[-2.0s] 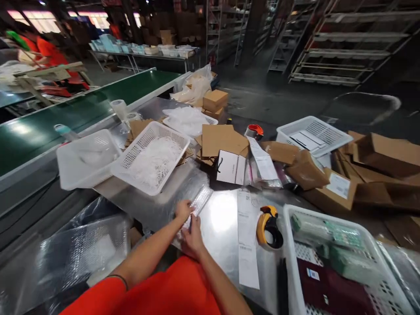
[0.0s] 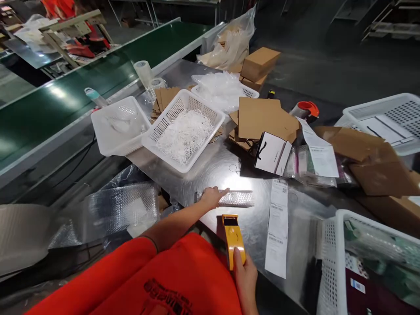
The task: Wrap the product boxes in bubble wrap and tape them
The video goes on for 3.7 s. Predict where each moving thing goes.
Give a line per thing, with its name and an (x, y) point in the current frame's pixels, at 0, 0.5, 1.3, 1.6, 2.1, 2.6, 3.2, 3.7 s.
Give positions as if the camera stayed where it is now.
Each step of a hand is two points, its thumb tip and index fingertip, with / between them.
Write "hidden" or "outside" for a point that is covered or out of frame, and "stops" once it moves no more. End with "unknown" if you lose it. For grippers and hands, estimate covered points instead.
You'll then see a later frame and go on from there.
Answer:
maroon product box in bubble wrap: (226, 199) (226, 184) (225, 173) (222, 192) (224, 191) (224, 193) (224, 192) (219, 200)
yellow tape dispenser: (232, 240) (228, 204) (227, 193) (231, 219) (233, 220) (231, 217) (254, 236) (304, 231)
left hand: (218, 207)/(227, 188) (212, 194)/(220, 177) (214, 180)/(222, 166) (212, 198)/(221, 182) (214, 199)/(221, 182) (213, 200)/(222, 183) (224, 200)/(224, 181) (237, 204)/(232, 191)
right hand: (236, 248)/(233, 256) (230, 209)/(227, 219) (230, 195)/(228, 206) (235, 222)/(232, 231) (237, 220)/(234, 233) (235, 215)/(233, 230) (262, 226)/(258, 244) (302, 241)/(299, 237)

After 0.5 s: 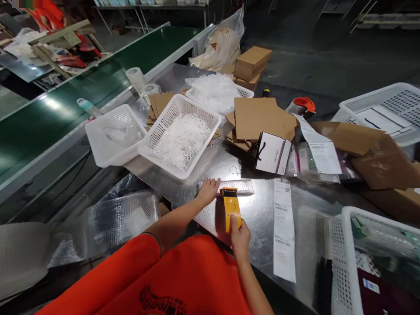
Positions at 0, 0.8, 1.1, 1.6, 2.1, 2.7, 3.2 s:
maroon product box in bubble wrap: (227, 187) (225, 176) (224, 195) (226, 194) (227, 196) (226, 195) (221, 205)
yellow tape dispenser: (230, 209) (229, 198) (235, 225) (237, 226) (235, 223) (260, 242) (311, 232)
left hand: (214, 199)/(220, 181) (215, 185)/(222, 169) (214, 203)/(222, 186) (216, 204)/(222, 186) (215, 205)/(223, 187) (226, 205)/(225, 185) (240, 208)/(234, 195)
right hand: (234, 215)/(231, 225) (232, 201)/(231, 211) (239, 228)/(237, 238) (241, 226)/(240, 240) (239, 221)/(238, 236) (268, 231)/(265, 250) (310, 243)/(306, 238)

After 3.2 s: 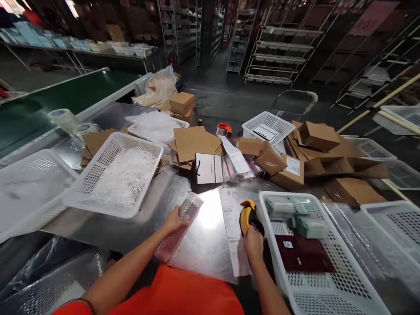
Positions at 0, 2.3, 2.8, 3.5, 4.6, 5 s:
maroon product box in bubble wrap: (179, 227) hidden hidden (366, 234) (366, 234) hidden
maroon product box: (307, 262) hidden hidden (308, 262) (306, 274) (246, 248)
long bubble wrap sheet from roll: (59, 284) hidden hidden (93, 297) (117, 287) (89, 297)

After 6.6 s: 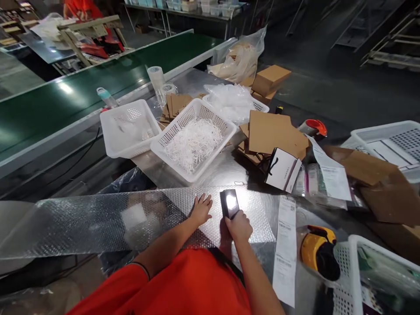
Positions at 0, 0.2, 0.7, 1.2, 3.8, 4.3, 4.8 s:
maroon product box: (230, 208) (230, 209) (232, 214) (231, 209) (228, 205) (221, 209) (220, 211)
long bubble wrap sheet from roll: (148, 220) (148, 220) (152, 221) (135, 223) (124, 224) (124, 224) (121, 224)
left hand: (210, 217)/(214, 202) (209, 217)/(213, 202) (233, 213)/(226, 210) (231, 214)/(226, 213) (234, 207)/(222, 197) (222, 206)/(219, 209) (220, 206)/(218, 208)
right hand: (229, 217)/(237, 215) (227, 215)/(237, 215) (266, 219)/(269, 218) (230, 222)/(222, 217) (229, 215)/(233, 208) (221, 223)/(225, 210) (220, 222)/(227, 210)

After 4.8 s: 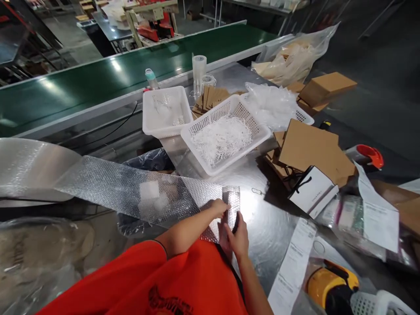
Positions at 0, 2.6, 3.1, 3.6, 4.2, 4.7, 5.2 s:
maroon product box: (230, 211) (241, 219) (229, 216) (241, 214) (250, 217) (251, 224) (251, 224)
long bubble wrap sheet from roll: (141, 192) (153, 192) (146, 189) (156, 196) (155, 197) (161, 199) (155, 197)
long black knife: outside outside outside outside outside outside (280, 277)
left hand: (231, 207)/(228, 208) (233, 218)/(233, 217) (226, 213)/(222, 212) (237, 222)/(234, 222) (245, 223)/(244, 219) (220, 215)/(226, 209) (213, 205)/(220, 199)
right hand: (228, 222)/(237, 213) (236, 225)/(246, 220) (226, 224)/(237, 216) (234, 225)/(248, 219) (249, 228)/(257, 220) (296, 301)/(301, 297) unknown

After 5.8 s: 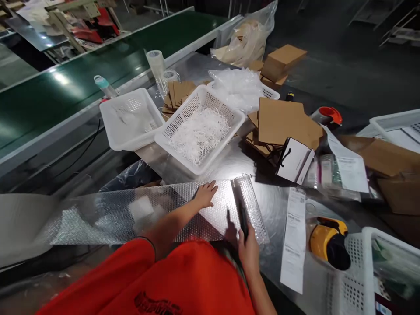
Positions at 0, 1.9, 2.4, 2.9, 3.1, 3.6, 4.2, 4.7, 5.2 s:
maroon product box: (250, 208) (247, 209) (244, 203) (245, 202) (243, 201) (243, 202) (241, 201) (244, 202) (248, 203)
yellow tape dispenser: (329, 243) (329, 243) (329, 243) (329, 243) (330, 245) (328, 247) (258, 203) (260, 235) (252, 234)
long bubble wrap sheet from roll: (144, 214) (131, 217) stops
long black knife: (241, 213) (344, 308) stops
right hand: (242, 228)/(244, 225) (251, 223)/(252, 210) (248, 223)/(249, 212) (244, 229)/(242, 216) (306, 247)/(306, 239) (329, 261)/(326, 262) (263, 200)/(264, 211) (269, 244)/(268, 255) (264, 242)/(257, 248)

